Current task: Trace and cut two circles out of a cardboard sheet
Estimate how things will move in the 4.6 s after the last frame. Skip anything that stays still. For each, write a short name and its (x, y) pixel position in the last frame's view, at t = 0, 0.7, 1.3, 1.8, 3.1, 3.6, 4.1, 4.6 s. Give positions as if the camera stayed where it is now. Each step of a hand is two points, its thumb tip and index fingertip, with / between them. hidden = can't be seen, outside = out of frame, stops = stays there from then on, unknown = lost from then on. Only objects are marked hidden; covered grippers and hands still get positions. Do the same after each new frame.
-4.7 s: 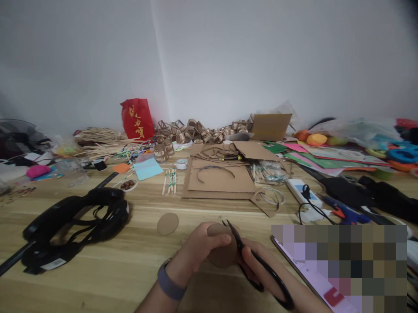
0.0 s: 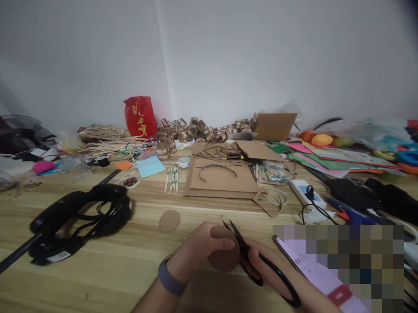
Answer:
black-handled scissors: (253, 260) (252, 261) (252, 263) (257, 242) (258, 244) (251, 245) (246, 245) (242, 247)
cardboard circle: (224, 249) (223, 248) (224, 248) (198, 214) (168, 218) stops
cardboard offcut with round hole: hidden hidden hidden (225, 241) (236, 223) (272, 211) stops
left hand: (238, 248)/(237, 245) (236, 248)/(236, 245) (236, 248)/(237, 244) (202, 208)/(197, 200) (243, 225)/(238, 227) (231, 193)/(230, 194) (200, 181)/(201, 180) (199, 185)/(200, 182)
right hand: (249, 251)/(235, 262) (247, 247)/(244, 269) (245, 245)/(243, 268) (237, 231)/(246, 242) (242, 234)/(242, 237) (238, 240)/(239, 243) (238, 241)/(236, 243) (246, 259)/(238, 242)

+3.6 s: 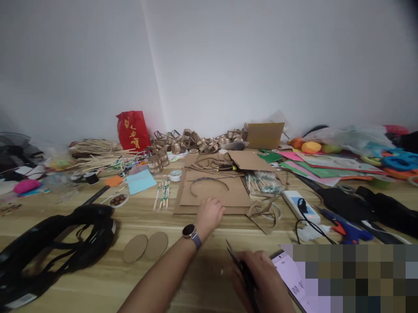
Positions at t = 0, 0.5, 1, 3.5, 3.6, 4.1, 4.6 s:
black-handled scissors: (243, 271) (235, 271) (234, 273) hidden (225, 256) (223, 268) (223, 268)
smartphone: (298, 283) (298, 283) (298, 283) (298, 283) (298, 283) (306, 295) (308, 298)
long cardboard strip: hidden hidden hidden (198, 152) (202, 168) (202, 232) (203, 235)
left hand: (222, 208)/(223, 209) (191, 195)/(193, 194) (190, 200)/(191, 197) (193, 146)/(193, 145) (194, 155)/(196, 161) (187, 239)/(197, 240) (186, 240)/(196, 242)
right hand: (229, 265)/(231, 269) (230, 265)/(228, 268) (240, 287)/(232, 265) unknown

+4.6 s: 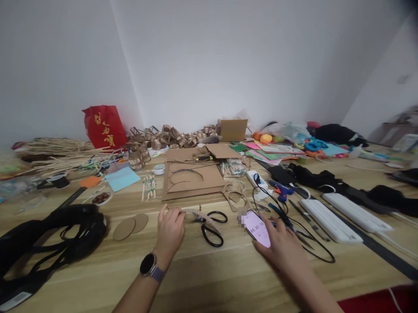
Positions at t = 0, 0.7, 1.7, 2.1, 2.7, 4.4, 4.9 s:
smartphone: (260, 232) (273, 220) (276, 226) stops
long cardboard strip: (191, 210) (194, 218) (204, 228) (214, 233) (214, 216) (204, 241) (206, 234)
curled cardboard strip: hidden (182, 197) (149, 200) stops
left hand: (178, 217)/(185, 217) (181, 216)/(188, 218) (178, 215)/(183, 210) (193, 231)/(198, 226) (199, 231)/(203, 216) (225, 269)/(218, 267) (191, 246)/(198, 249)
right hand: (260, 236)/(260, 215) (266, 220)/(275, 206) (226, 232)/(225, 236) (230, 237)/(217, 236) (210, 210)/(212, 215) (218, 242)/(204, 240) (212, 235)/(207, 237)

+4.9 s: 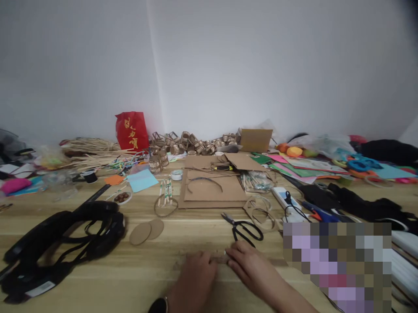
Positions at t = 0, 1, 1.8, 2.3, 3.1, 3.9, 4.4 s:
long cardboard strip: (225, 256) (242, 259) (233, 258) (226, 255) (227, 258) (225, 256) (224, 255)
thin white tape roll: (259, 205) (263, 207) (242, 211) (224, 214) (219, 248) (224, 240) (263, 276)
left hand: (208, 268)/(214, 272) (205, 263)/(209, 267) (208, 264)/(212, 265) (208, 258)/(211, 264) (214, 248)/(217, 247) (209, 255)/(215, 249) (189, 261)/(193, 258)
right hand: (232, 259)/(226, 259) (262, 204)/(261, 199) unknown

